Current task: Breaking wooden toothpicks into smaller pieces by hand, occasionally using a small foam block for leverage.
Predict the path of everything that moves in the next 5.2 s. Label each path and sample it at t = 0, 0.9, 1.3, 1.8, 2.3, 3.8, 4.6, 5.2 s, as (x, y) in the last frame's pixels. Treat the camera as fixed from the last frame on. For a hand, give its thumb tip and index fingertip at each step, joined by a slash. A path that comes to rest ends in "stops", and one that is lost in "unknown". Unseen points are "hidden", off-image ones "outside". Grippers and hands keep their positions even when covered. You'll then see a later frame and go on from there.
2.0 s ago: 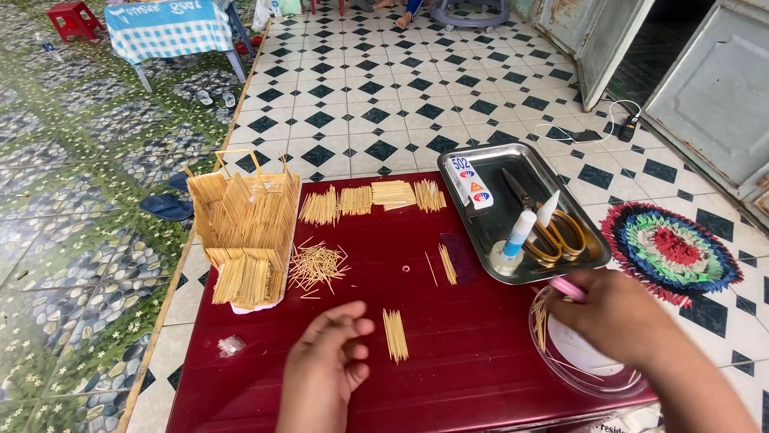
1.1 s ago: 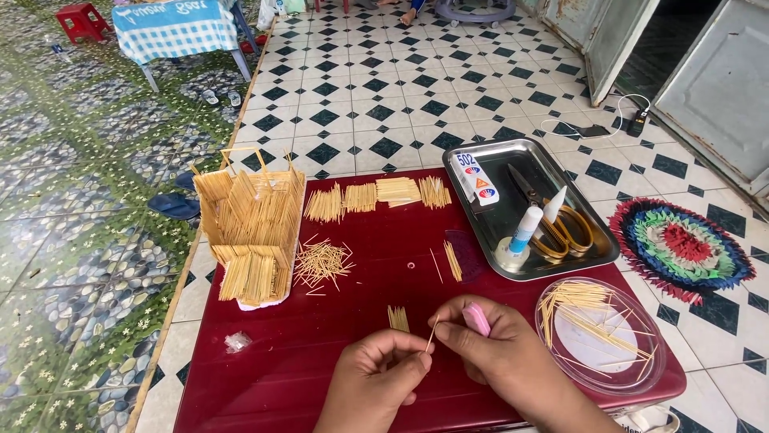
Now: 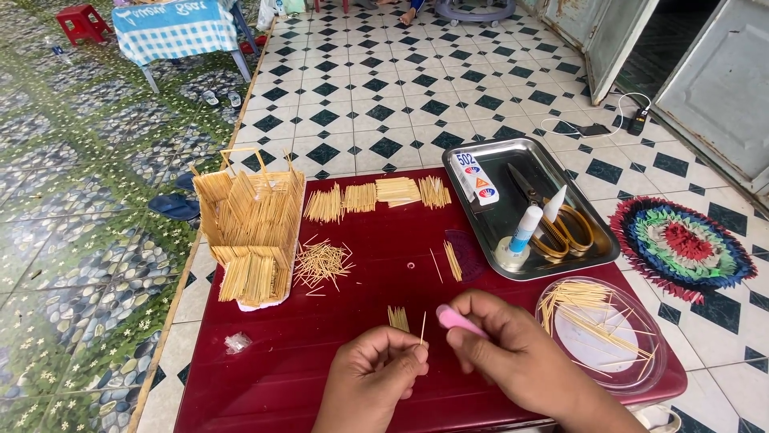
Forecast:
pink foam block: (459, 322) (456, 324) (446, 343) (454, 315) (433, 354) (456, 303) (438, 292) (585, 309)
wooden toothpick: (422, 333) (422, 338) (419, 340) (418, 338) (409, 351) (442, 259) hidden hidden
wooden toothpick: (436, 266) (436, 266) (436, 266) (436, 266) (436, 266) (436, 266) (450, 257) hidden
left hand: (422, 358)/(426, 358) (421, 358)/(427, 365) (414, 352)/(425, 364) (410, 354)/(424, 364) (401, 355)/(411, 353) (397, 336)/(409, 338) (401, 341)/(413, 346) (389, 335)/(401, 331)
right hand: (456, 337)/(442, 326) (453, 349)/(441, 322) (441, 363)/(426, 339) (452, 332)/(453, 318) (437, 372)/(420, 362) (463, 315)/(457, 275) (450, 304)/(454, 267) (595, 349)/(595, 340)

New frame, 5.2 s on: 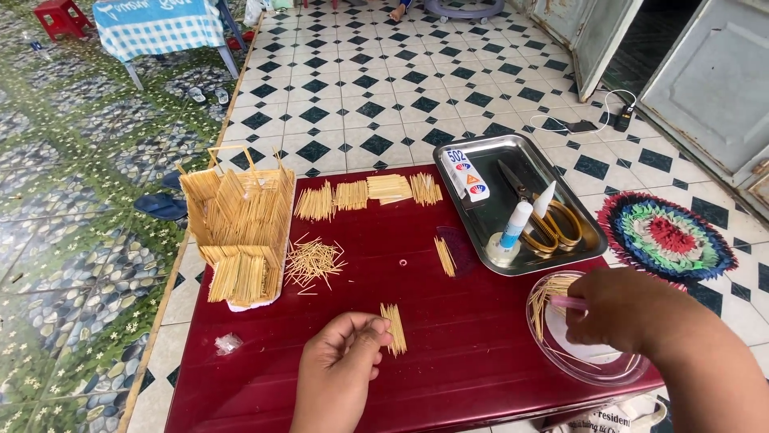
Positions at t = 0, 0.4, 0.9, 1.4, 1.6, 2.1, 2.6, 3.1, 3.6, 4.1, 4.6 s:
pink foam block: (570, 302) (551, 325) (521, 286) (435, 309) (436, 312) (440, 303) (441, 289) (455, 310) (424, 332) (437, 304) (433, 321)
wooden toothpick: hidden hidden hidden (411, 337) (408, 333) (389, 319) (385, 317) (385, 318) (403, 327) (401, 331) (400, 333)
left hand: (377, 331)/(389, 328) (374, 326)/(385, 328) (380, 330)/(392, 331) (405, 352)/(412, 341) (409, 357)/(415, 350) (387, 333)/(397, 335) (385, 333)/(393, 329) (385, 339)/(394, 342) (405, 351)/(407, 351) (401, 355)/(405, 359) (400, 353)/(409, 357)
right hand: (580, 341)/(580, 331) (575, 359)/(567, 350) (520, 320)/(515, 314) (413, 332)/(419, 338) (414, 334)/(418, 336) (450, 290)/(419, 303) (457, 292)/(428, 303) (469, 318)/(456, 330) (429, 352)/(420, 331) (435, 324)/(435, 306) (432, 346)/(430, 326)

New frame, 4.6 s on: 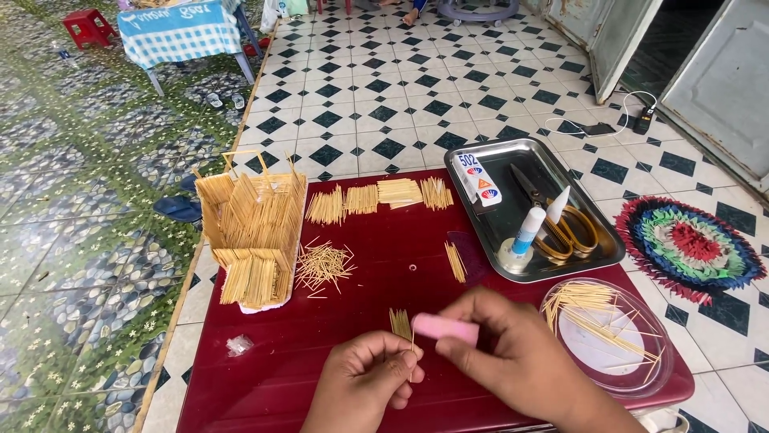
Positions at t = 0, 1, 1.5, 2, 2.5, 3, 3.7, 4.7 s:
pink foam block: (446, 328) (433, 351) (434, 336) (452, 316) (451, 323) (434, 346) stops
right hand: (445, 354)/(443, 334) (435, 373)/(431, 355) (435, 356)/(432, 342) (452, 336)/(453, 318) (453, 347)/(450, 325) (436, 364)/(435, 351) (438, 367)/(437, 345) (438, 364)/(429, 347)

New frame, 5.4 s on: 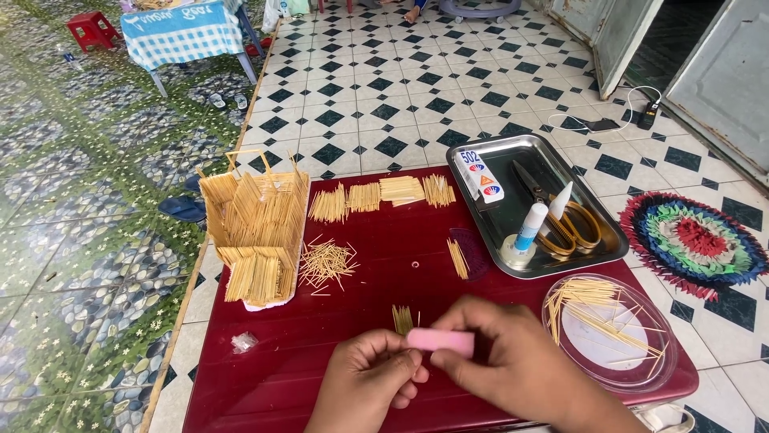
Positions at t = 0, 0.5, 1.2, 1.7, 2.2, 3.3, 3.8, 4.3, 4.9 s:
pink foam block: (440, 342) (435, 345) (459, 313) (453, 350) (447, 353) (449, 357) (448, 359) (446, 360) (466, 326)
wooden toothpick: (417, 340) (415, 343) (415, 346) (423, 344) (422, 352) (422, 352) (421, 354) (421, 354) (432, 293)
left hand: (415, 360)/(423, 361) (411, 353)/(423, 361) (412, 357)/(424, 364) (419, 352)/(431, 357) (420, 352)/(427, 360) (421, 357)/(430, 362) (419, 365)/(426, 364) (417, 364)/(425, 366) (392, 326)/(405, 320)
right hand: (441, 365)/(438, 347) (438, 364)/(437, 355) (461, 335)/(457, 319) (431, 392)/(419, 309) (432, 399)/(424, 320) (433, 399)/(421, 321) (432, 398)/(420, 321) (431, 399)/(419, 321) (452, 320)/(458, 320)

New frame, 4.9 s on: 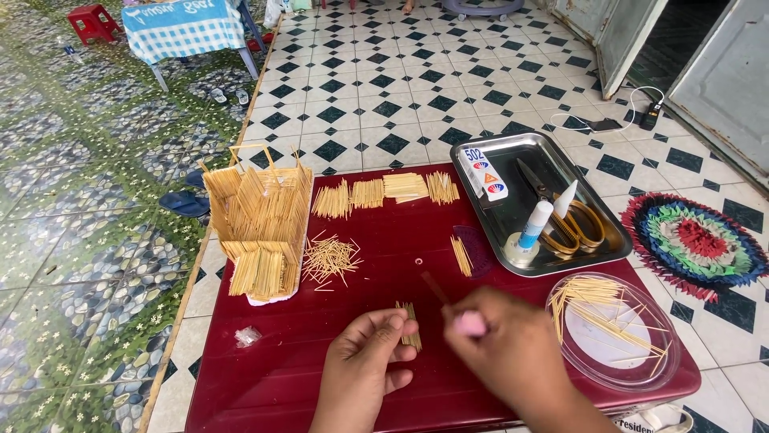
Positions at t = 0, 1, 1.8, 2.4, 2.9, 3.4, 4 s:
pink foam block: (470, 324) (497, 265) (591, 291) (526, 266) (467, 318) (452, 308) (453, 329)
wooden toothpick: (436, 290) (448, 257) stops
wooden toothpick: hidden hidden hidden (495, 313) (424, 330) (427, 332) (427, 344)
left hand: (395, 323)/(408, 317) (386, 323)/(405, 321) (383, 322)/(403, 319) (412, 336)/(424, 330) (430, 352)/(433, 345) (430, 359)/(432, 357) (426, 352)/(432, 354)
right hand: (456, 317)/(462, 317) (492, 275)/(497, 265) (602, 316)/(600, 312) (502, 287)/(498, 296) (481, 305)/(441, 318) (444, 322)/(441, 329) (449, 338)/(452, 354)

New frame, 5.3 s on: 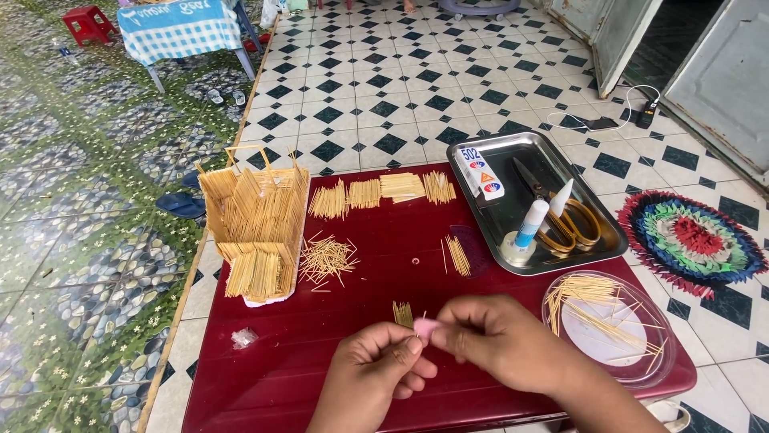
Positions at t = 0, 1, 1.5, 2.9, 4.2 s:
pink foam block: (433, 330) (441, 332) (443, 336) (447, 309) (448, 297)
right hand: (439, 335)/(436, 352) (439, 341)/(433, 354) (437, 343)/(444, 362) (440, 317)/(431, 325) (442, 305)/(448, 324)

